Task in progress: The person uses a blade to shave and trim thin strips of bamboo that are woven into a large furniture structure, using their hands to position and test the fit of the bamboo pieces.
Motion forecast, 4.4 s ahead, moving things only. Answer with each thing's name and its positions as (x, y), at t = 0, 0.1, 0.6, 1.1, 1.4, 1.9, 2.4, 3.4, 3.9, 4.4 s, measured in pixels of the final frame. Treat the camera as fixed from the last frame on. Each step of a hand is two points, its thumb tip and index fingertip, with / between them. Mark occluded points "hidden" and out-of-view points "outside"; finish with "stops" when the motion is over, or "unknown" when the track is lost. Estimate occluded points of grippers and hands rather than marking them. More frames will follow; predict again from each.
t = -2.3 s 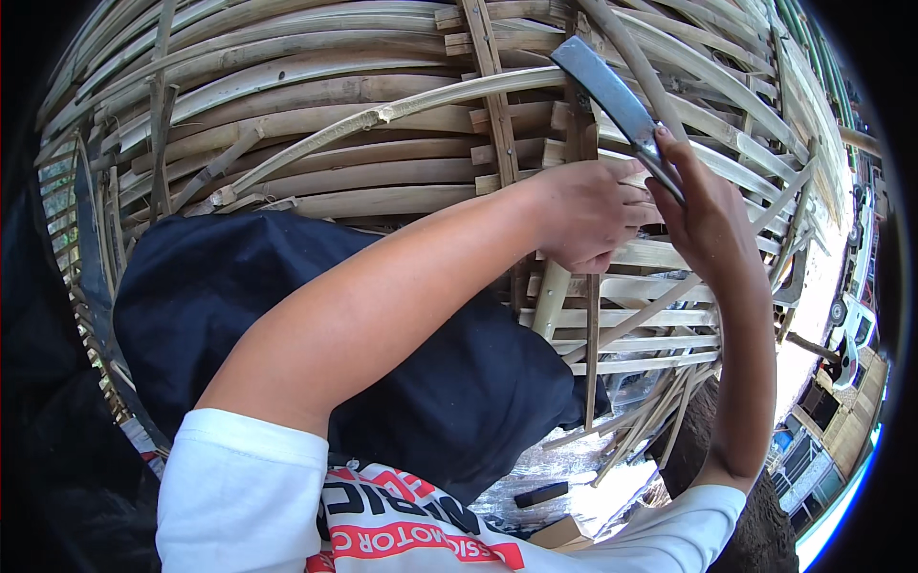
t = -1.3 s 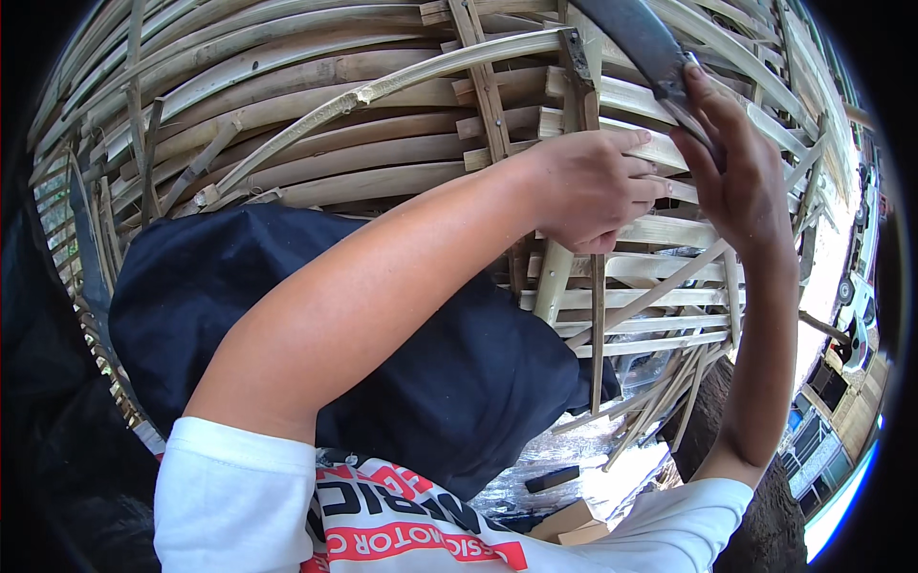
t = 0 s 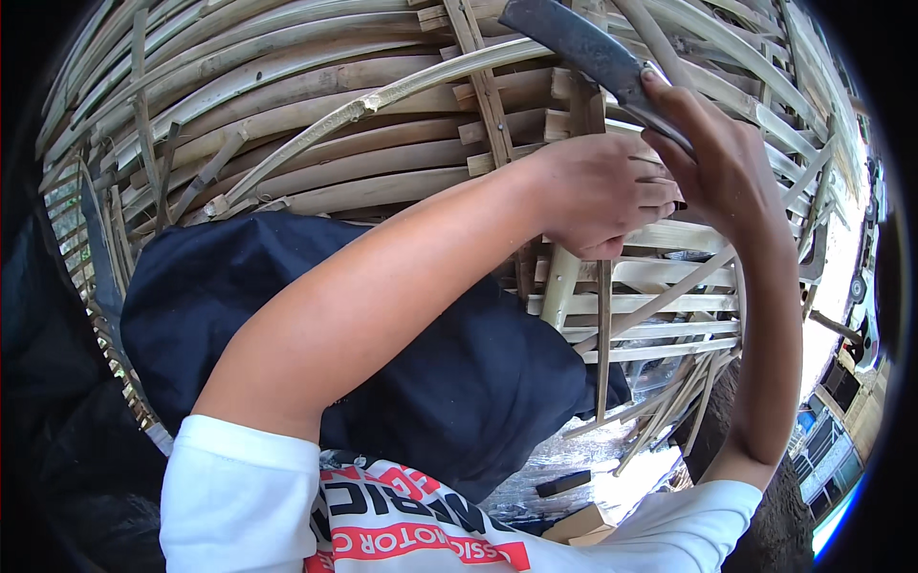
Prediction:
metal cleaver blade: (620, 79) (636, 74) (625, 74) (624, 79) (623, 57) (616, 80) (632, 123) (623, 4) (643, 38) (678, 63)
L-shaped joined bamboo strips: (370, 103) (372, 102) (370, 98) (371, 101) (366, 102) (367, 103) (377, 108) (370, 115) (384, 118) (411, 107)
left hand: (619, 231)/(663, 206) (620, 233)/(663, 209) (616, 225)/(656, 200) (621, 223)/(666, 201) (618, 229)/(665, 206) (617, 237)/(660, 216) (602, 236)/(629, 208) (549, 134)/(532, 104) (543, 93)/(541, 63) (582, 88)/(590, 69)
right hand: (665, 143)/(654, 86) (667, 137)/(679, 82) (652, 132)/(649, 73) (663, 141)/(651, 85) (668, 132)/(663, 67) (640, 147)/(636, 89) (653, 202)/(659, 134) (589, 58)/(632, 40) (590, 68)/(639, 68) (632, 86)/(669, 100)

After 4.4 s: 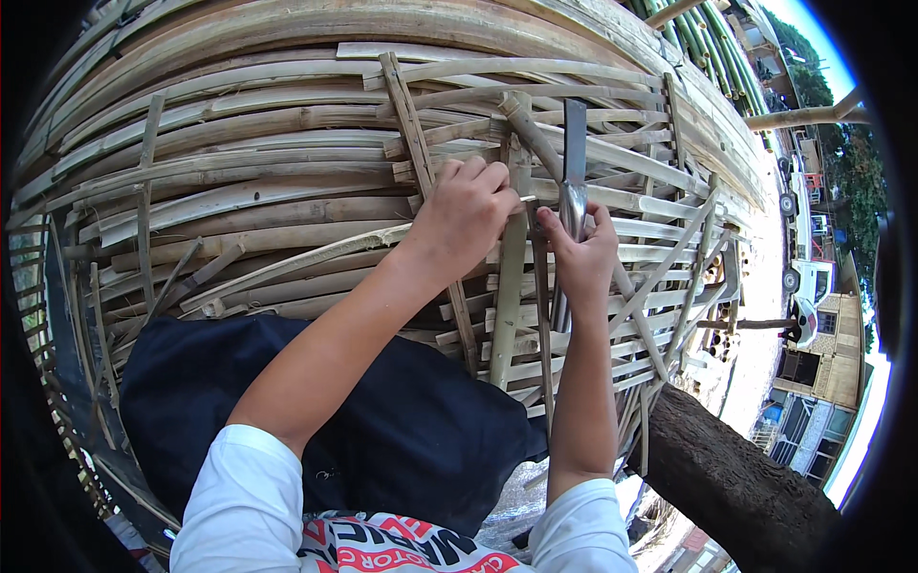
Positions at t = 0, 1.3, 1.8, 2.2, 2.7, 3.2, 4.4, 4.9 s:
metal cleaver blade: (574, 183) (586, 269) (600, 272) (584, 240) (586, 233) (581, 231) (559, 217) (553, 219)
L-shaped joined bamboo strips: (382, 238) (369, 237) (357, 243) (359, 231) (361, 234) (360, 233) (358, 228) (353, 230)
left hand: (505, 219)/(510, 206) (538, 298)/(557, 283) (559, 315)/(572, 287) (556, 319)/(579, 291) (565, 320)/(586, 291) (564, 316)/(581, 290) (564, 320)/(582, 295) (565, 312)/(581, 288)
right hand: (539, 210)/(568, 210) (577, 311)/(602, 282) (586, 314)/(599, 295) (592, 286)/(611, 258) (610, 263)/(612, 259) (603, 254)/(606, 260) (584, 224)/(605, 227) (584, 227)/(615, 229)

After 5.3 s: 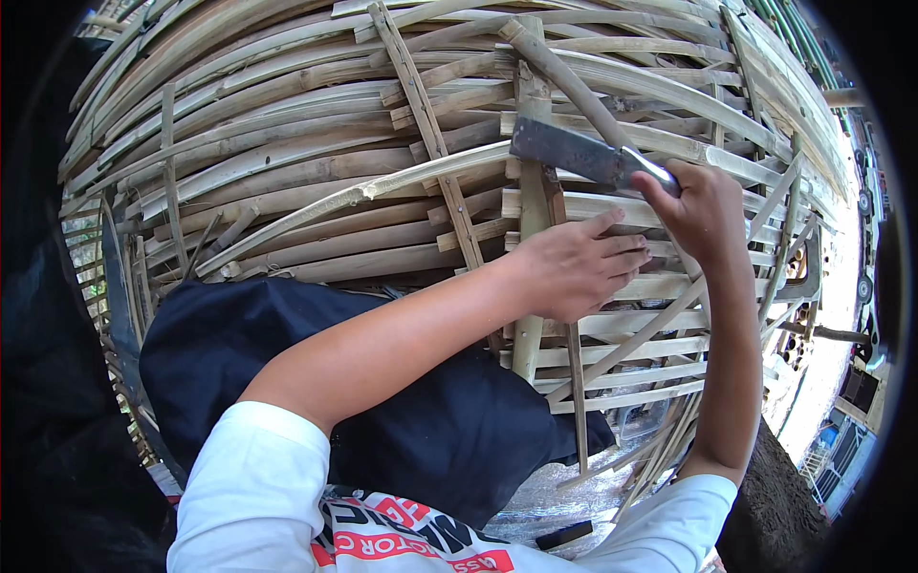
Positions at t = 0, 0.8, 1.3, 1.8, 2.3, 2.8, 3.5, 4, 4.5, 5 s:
metal cleaver blade: (597, 160) (598, 158) (614, 123) (638, 174) (609, 140) (624, 169) (596, 271) (519, 257) (550, 264) (641, 314)
L-shaped joined bamboo strips: (369, 189) (360, 198) (367, 191) (350, 196) (355, 190) (363, 192) (366, 189) (394, 202) (381, 204) (354, 200)
left hand: (611, 291)/(633, 264) (605, 290)/(631, 260) (603, 291)/(631, 262) (592, 289)/(619, 258) (599, 291)/(631, 265) (595, 295)/(623, 269) (595, 283)/(620, 268) (616, 305)/(633, 282) (610, 292)/(638, 276) (595, 298)/(630, 301)
right hand: (652, 177)/(668, 188) (639, 171)/(678, 176) (647, 146)/(686, 149) (667, 251)/(704, 195) (646, 170)/(684, 167) (630, 237)/(665, 228) (530, 330)/(598, 287) (493, 307)/(547, 289) (492, 327)/(553, 296) (585, 352)/(608, 356)

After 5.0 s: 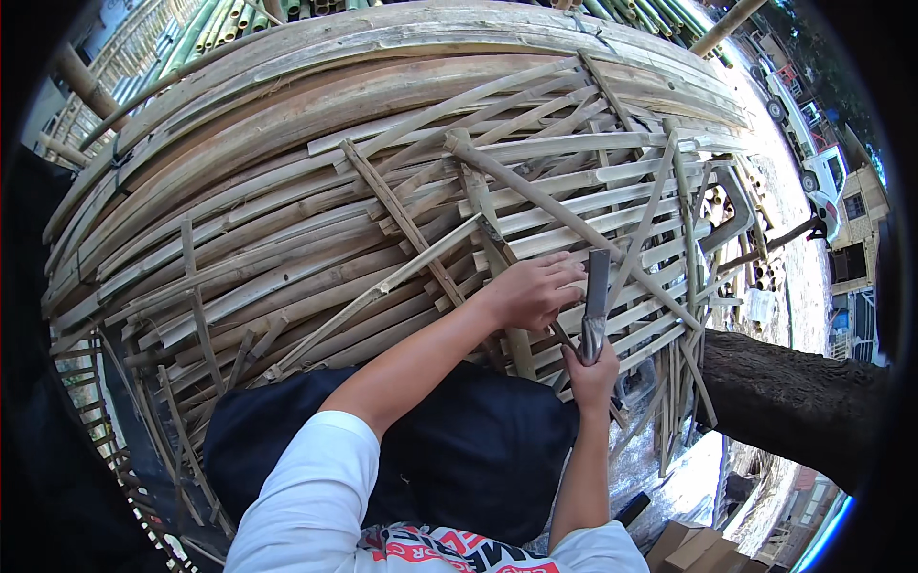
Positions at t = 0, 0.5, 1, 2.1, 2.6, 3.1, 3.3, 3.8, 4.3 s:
metal cleaver blade: (595, 305) (588, 317) (568, 317) (552, 311) (544, 301) (556, 316) (560, 333) (569, 338) (567, 341)
L-shaped joined bamboo strips: (383, 286) (392, 301) (378, 292) (367, 321) (367, 321) (367, 321) (400, 295) (400, 290) (393, 297)
left hand: (556, 305)/(579, 296) (461, 240)/(453, 228) (460, 233)/(452, 222) (427, 288)/(415, 247) (351, 456)/(331, 402) (451, 290)/(433, 258) (506, 243)/(446, 213) (507, 237)/(452, 255) (524, 247)/(461, 276)
right hand: (567, 348)/(585, 345) (566, 350)/(582, 353) (564, 360)/(577, 348) (550, 359)/(566, 350) (540, 349)/(558, 338) (554, 357)/(571, 349) (555, 365)/(573, 361) stops

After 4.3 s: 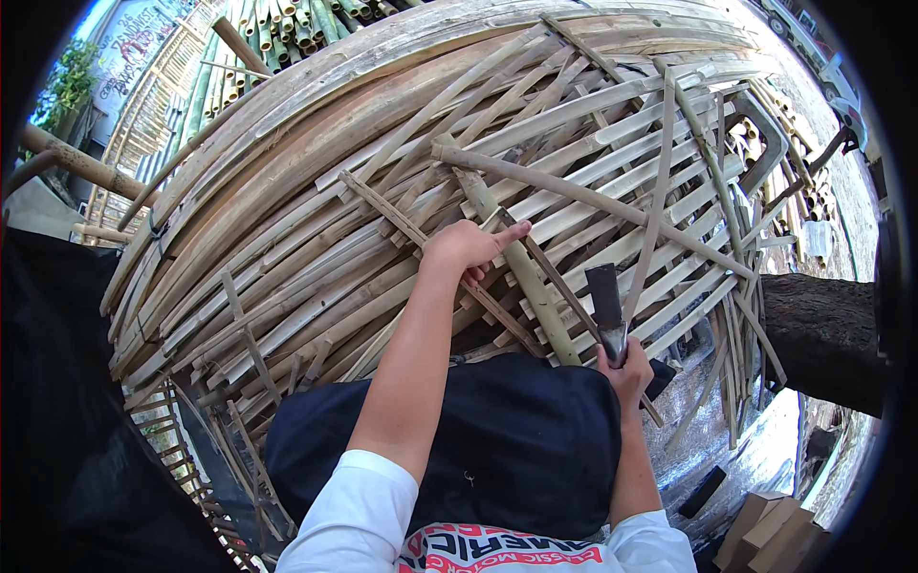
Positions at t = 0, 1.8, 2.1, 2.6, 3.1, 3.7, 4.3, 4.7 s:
metal cleaver blade: (608, 315) (610, 315) (614, 325) (625, 316) (577, 322) (571, 332) (547, 219) (535, 199)
L-shaped joined bamboo strips: (413, 304) (414, 300) (415, 299) (397, 256) (373, 258) (383, 254) stops
left hand: (533, 228)/(483, 270) (537, 247)/(460, 238) (541, 246)/(463, 235) (566, 206)/(481, 182) (513, 208)/(430, 198) (523, 214)/(444, 195) stops
right hand: (599, 351)/(619, 338) (612, 362)/(629, 347) (620, 368)/(633, 355) (631, 353)/(641, 342) (604, 351)/(610, 337) (600, 356)/(607, 343) (560, 259)/(573, 246) (564, 235)/(567, 202)

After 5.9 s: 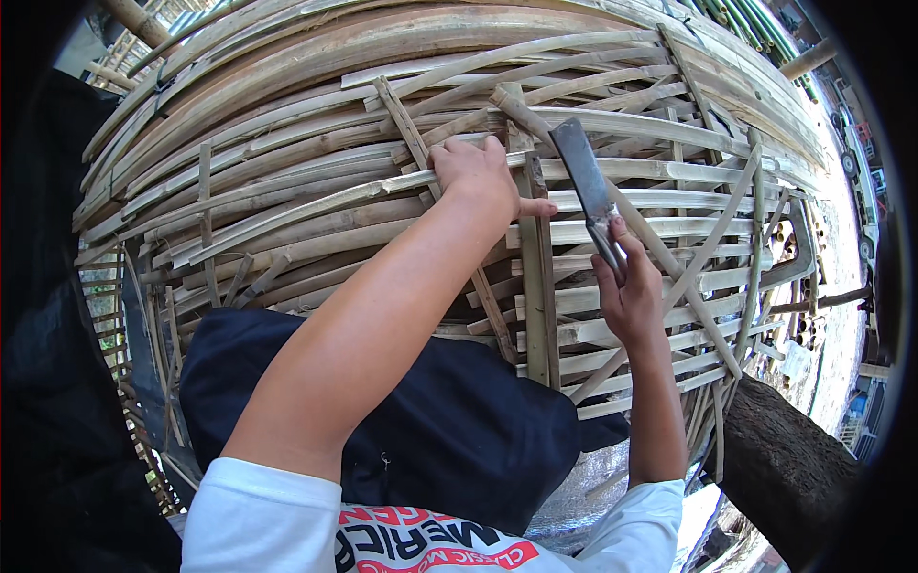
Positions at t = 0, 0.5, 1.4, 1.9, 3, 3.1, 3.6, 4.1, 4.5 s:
metal cleaver blade: (592, 195) (565, 203) (637, 180) (574, 197) (580, 197) (606, 188) (585, 202) (589, 230) (637, 253)
L-shaped joined bamboo strips: (382, 186) (382, 181) (383, 180) (385, 178) (384, 178) (384, 172) (387, 171) (382, 170) (349, 209)
left hand: (557, 216)/(475, 150) (554, 221)/(474, 149) (550, 233)/(472, 148) (551, 235)/(477, 146) (551, 235)/(480, 145) (549, 234)/(477, 144) (551, 234)/(487, 139) (550, 223)/(485, 146) (530, 177)/(512, 147)
right hand: (595, 255)/(610, 215) (590, 259)/(597, 217) (633, 239)/(646, 222) (616, 250)/(623, 224) (625, 256)/(625, 226) (622, 255)/(623, 223) (630, 255)/(624, 215) (546, 276)/(571, 274) (561, 293)/(595, 292)

